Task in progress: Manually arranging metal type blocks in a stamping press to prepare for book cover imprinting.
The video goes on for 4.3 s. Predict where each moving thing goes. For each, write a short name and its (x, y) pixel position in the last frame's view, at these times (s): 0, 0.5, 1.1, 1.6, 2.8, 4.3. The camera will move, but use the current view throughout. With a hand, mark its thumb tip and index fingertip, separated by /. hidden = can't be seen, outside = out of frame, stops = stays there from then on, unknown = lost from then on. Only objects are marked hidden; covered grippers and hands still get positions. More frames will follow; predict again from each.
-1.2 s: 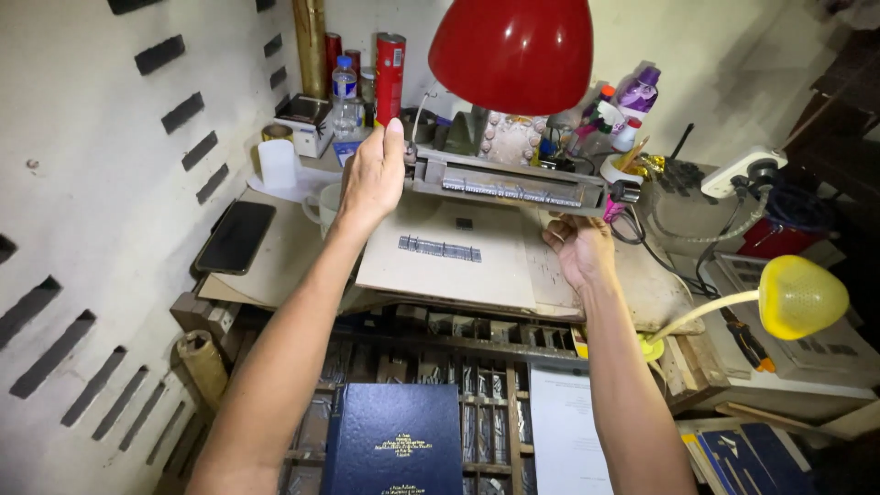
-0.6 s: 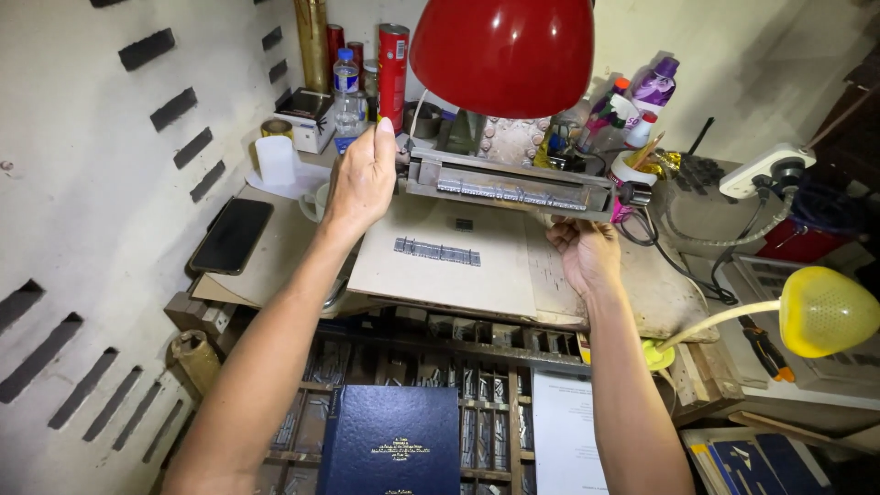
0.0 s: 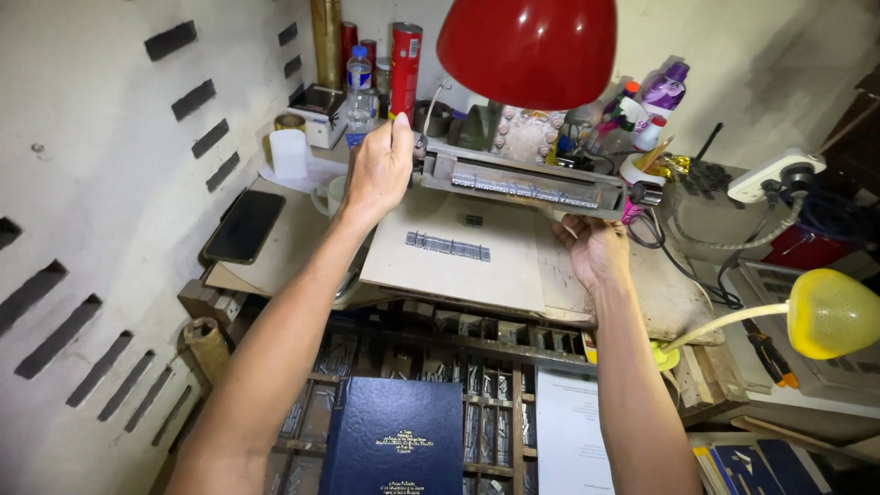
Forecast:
long row of metal type: (448, 246) (448, 246) (448, 246) (451, 264) (453, 302) (453, 302)
left hand: (404, 118)/(412, 153) (358, 171)/(360, 196) (362, 280)/(363, 266) (398, 274)/(412, 248) (345, 326)/(338, 291) (352, 452)/(353, 432)
right hand: (583, 206)/(584, 203) (596, 227)/(590, 220) (538, 306)/(555, 276) (491, 303)/(491, 271) (464, 243)/(478, 243) (518, 302)/(520, 283)

